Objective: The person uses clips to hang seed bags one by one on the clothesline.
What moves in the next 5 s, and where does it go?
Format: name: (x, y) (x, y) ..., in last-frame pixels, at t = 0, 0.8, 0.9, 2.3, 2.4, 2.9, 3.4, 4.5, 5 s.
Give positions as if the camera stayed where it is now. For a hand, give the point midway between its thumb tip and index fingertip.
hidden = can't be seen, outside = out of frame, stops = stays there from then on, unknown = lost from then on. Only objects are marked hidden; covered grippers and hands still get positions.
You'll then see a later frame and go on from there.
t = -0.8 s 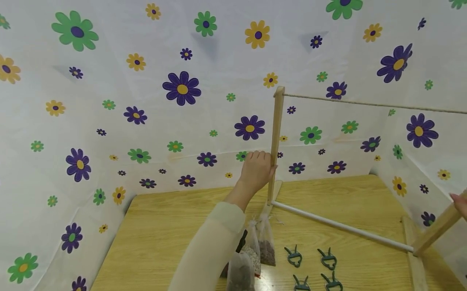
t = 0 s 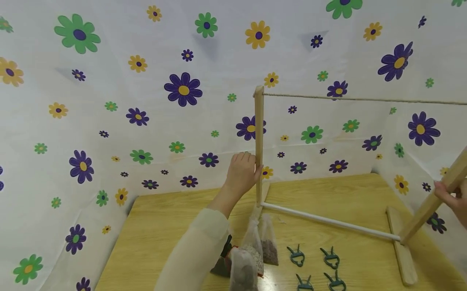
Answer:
wooden clothesline rack: (347, 162) (312, 163) (305, 162) (270, 163) stops
green plastic clip: (331, 259) (331, 259) (331, 259) (331, 259) (331, 259) (331, 259) (331, 259) (331, 259) (324, 248)
left hand: (250, 162) (221, 172) (215, 173) (188, 183) (188, 186) (203, 208) (229, 241) (233, 266) (234, 267)
right hand: (418, 183) (378, 174) (370, 171) (328, 162) (326, 163) (325, 180) (316, 209) (308, 247) (309, 244)

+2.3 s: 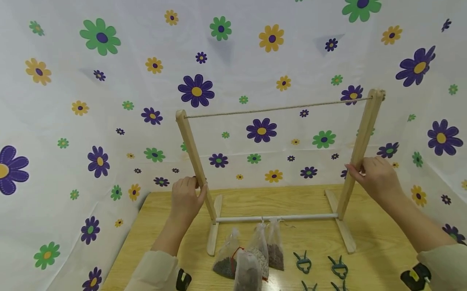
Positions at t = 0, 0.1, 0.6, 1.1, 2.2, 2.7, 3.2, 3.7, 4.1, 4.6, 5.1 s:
seed bag with red drawstring: (248, 272) (248, 272) (248, 272) (248, 272) (252, 275) (253, 276) stops
green plastic clip: (339, 268) (339, 268) (339, 268) (339, 268) (339, 268) (332, 255) (326, 244) (329, 245) (331, 254) (331, 240) (332, 230)
left hand: (198, 182) (197, 185) (211, 207) (235, 241) (239, 267) (239, 268) (237, 265) (239, 266) (240, 266) (242, 264) (247, 261)
right hand: (339, 168) (337, 168) (335, 186) (326, 215) (316, 253) (317, 250) (312, 244) (308, 247) (312, 256) (310, 240) (310, 228)

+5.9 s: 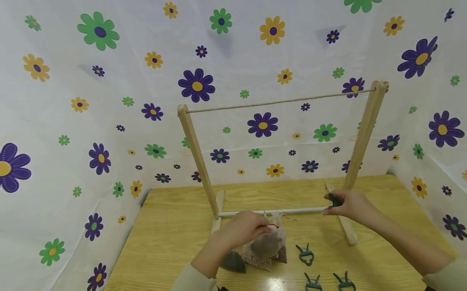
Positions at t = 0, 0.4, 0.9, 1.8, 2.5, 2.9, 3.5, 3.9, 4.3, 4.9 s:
seed bag with red drawstring: (266, 242) (275, 223) (294, 200) (319, 147) (326, 131) (329, 131) (329, 136) (328, 140) stops
green plastic clip: (334, 200) (337, 190) (342, 163) (350, 115) (342, 82) (337, 92) (335, 96) (334, 102) stops
left hand: (260, 227) (267, 208) (287, 184) (310, 125) (317, 107) (317, 105) (316, 112) (313, 121) (300, 141) (277, 186)
right hand: (310, 203) (313, 193) (317, 168) (324, 122) (317, 85) (314, 95) (317, 96) (329, 99) (338, 115) (338, 152)

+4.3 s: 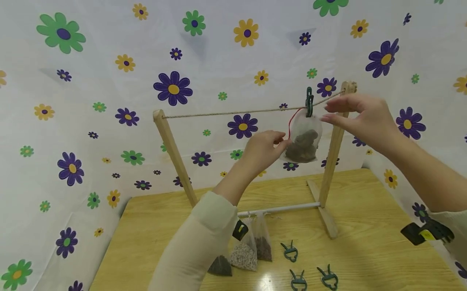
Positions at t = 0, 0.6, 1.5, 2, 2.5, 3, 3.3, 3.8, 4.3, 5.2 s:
small bag of brown seeds: (263, 242) (263, 242) (263, 242) (263, 242) (263, 242) (264, 244) (265, 245) (268, 238) (266, 233) (260, 213)
green plastic clip: (290, 251) (290, 251) (290, 251) (290, 251) (290, 251) (293, 256) (290, 249) (287, 238) (289, 226) (300, 196)
left hand: (278, 141) (259, 186) (251, 226) (247, 230) (249, 228) (253, 229) (257, 227) (260, 224) (259, 220) (253, 201)
right hand: (311, 115) (314, 150) (294, 207) (290, 231) (276, 244) (276, 244) (279, 243) (273, 240) (273, 230) (282, 202)

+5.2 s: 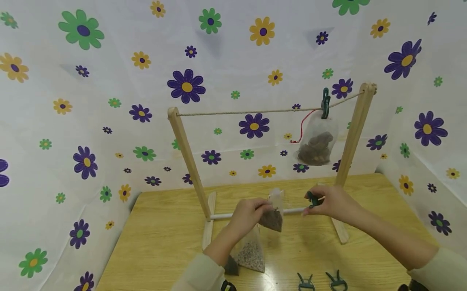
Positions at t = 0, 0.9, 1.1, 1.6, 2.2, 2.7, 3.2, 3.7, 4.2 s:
small bag of brown seeds: (272, 214) (275, 179) (274, 174) (282, 158) (283, 150) stops
green plastic clip: (314, 199) (310, 161) (307, 154) (294, 99) (287, 91) (286, 100) (287, 109) (287, 107) (283, 110)
left hand: (263, 201) (264, 168) (264, 162) (271, 146) (271, 138) (272, 135) (274, 131) (273, 130) (272, 135)
right hand: (293, 204) (291, 170) (287, 163) (273, 115) (265, 96) (266, 98) (266, 108) (269, 108) (272, 106)

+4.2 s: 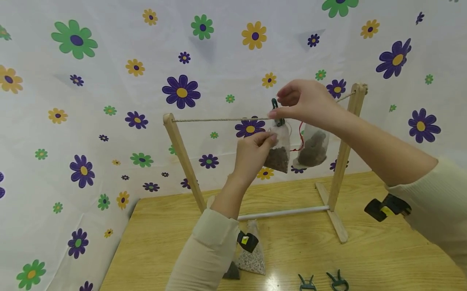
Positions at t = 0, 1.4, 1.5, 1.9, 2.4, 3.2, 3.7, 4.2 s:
left hand: (267, 137) (251, 192) (251, 198) (251, 218) (245, 226) (239, 231) (242, 233) (243, 235)
right hand: (265, 109) (293, 178) (294, 184) (297, 206) (307, 239) (320, 265) (318, 269) (319, 264)

